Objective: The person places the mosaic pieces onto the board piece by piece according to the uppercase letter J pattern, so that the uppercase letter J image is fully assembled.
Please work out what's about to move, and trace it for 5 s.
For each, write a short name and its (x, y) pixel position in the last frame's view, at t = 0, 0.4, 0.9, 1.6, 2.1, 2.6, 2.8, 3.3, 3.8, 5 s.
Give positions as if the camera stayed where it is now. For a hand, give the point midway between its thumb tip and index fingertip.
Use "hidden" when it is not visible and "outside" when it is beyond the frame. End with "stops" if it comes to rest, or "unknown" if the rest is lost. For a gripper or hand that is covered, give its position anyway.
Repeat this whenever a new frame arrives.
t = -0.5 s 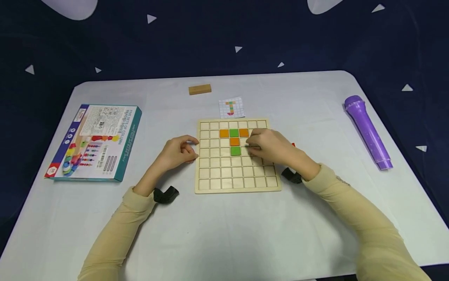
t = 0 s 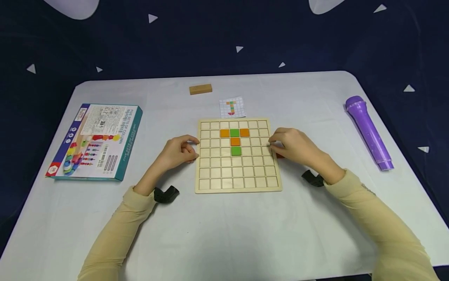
orange square tile: (300, 156) (300, 156) (300, 156) (298, 156) (299, 158) (291, 156) (285, 156) (270, 155) (253, 158) (236, 162)
right hand: (271, 145) (286, 146) (300, 149) (300, 156) (301, 159) (293, 158) (286, 156) (270, 156) (254, 159) (238, 164)

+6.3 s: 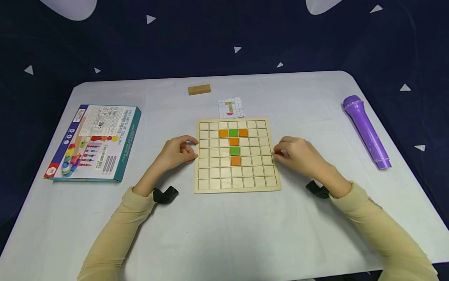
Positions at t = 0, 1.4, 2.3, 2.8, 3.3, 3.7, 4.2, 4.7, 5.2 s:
red quarter-circle tile: hidden (288, 146) (280, 148) (261, 155) (246, 162) (235, 167) (226, 171) stops
right hand: (275, 154) (290, 151) (281, 150) (262, 158) (250, 166) (239, 171) (231, 175) stops

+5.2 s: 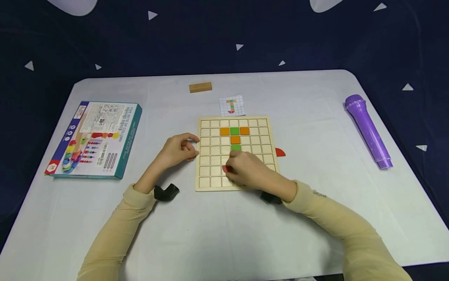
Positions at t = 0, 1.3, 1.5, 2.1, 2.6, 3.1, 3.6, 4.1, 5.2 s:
red quarter-circle tile: (280, 152) (280, 152) (280, 152) (280, 152) (279, 153) (281, 155) (275, 156) (259, 163) (239, 168)
right hand: (230, 173) (279, 154) (280, 152) (279, 153) (280, 155) (280, 153) (276, 156) (261, 163) (242, 168)

